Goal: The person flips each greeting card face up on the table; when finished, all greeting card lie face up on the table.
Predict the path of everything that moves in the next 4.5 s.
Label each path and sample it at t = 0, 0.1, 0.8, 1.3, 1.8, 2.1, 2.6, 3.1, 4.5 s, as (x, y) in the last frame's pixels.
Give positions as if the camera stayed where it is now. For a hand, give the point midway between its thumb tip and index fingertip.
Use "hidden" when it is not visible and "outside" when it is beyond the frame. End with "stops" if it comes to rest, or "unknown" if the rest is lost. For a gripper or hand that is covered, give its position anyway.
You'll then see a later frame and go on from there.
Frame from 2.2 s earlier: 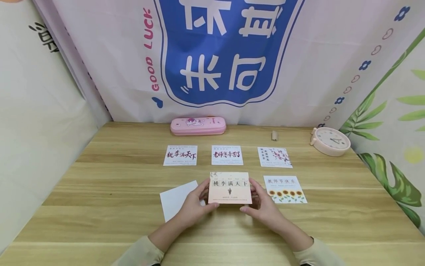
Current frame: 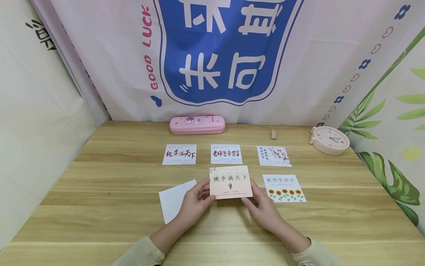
peach greeting card with dark lettering: (230, 183) (230, 182) (230, 184) (229, 184) (229, 187) stops
left hand: (207, 187) (207, 187) (208, 189) (208, 189) (208, 194) (207, 196) (207, 197) (207, 196) (208, 194)
right hand: (239, 186) (238, 187) (240, 188) (238, 190) (237, 193) stops

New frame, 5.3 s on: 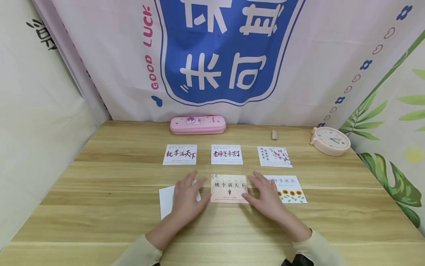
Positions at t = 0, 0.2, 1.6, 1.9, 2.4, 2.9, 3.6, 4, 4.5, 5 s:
white greeting card with red calligraphy: (176, 201) (176, 201) (179, 200) (179, 200) (179, 200) (180, 198) (179, 196) (178, 195) (177, 190) (176, 187)
left hand: (202, 186) (187, 181) (161, 201) (159, 200) (159, 199) (158, 195) (156, 192) stops
right hand: (239, 185) (233, 179) (189, 191) (190, 191) (190, 190) (191, 190) (190, 187) (191, 183) (191, 182) (192, 185)

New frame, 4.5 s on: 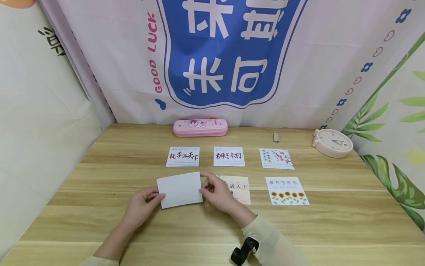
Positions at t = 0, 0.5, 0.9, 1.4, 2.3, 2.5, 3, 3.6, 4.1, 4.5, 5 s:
right hand: (194, 182) (194, 186) (195, 183) (194, 182) (192, 183) (190, 184) (183, 182) (183, 183) (183, 188) (185, 191) (186, 191)

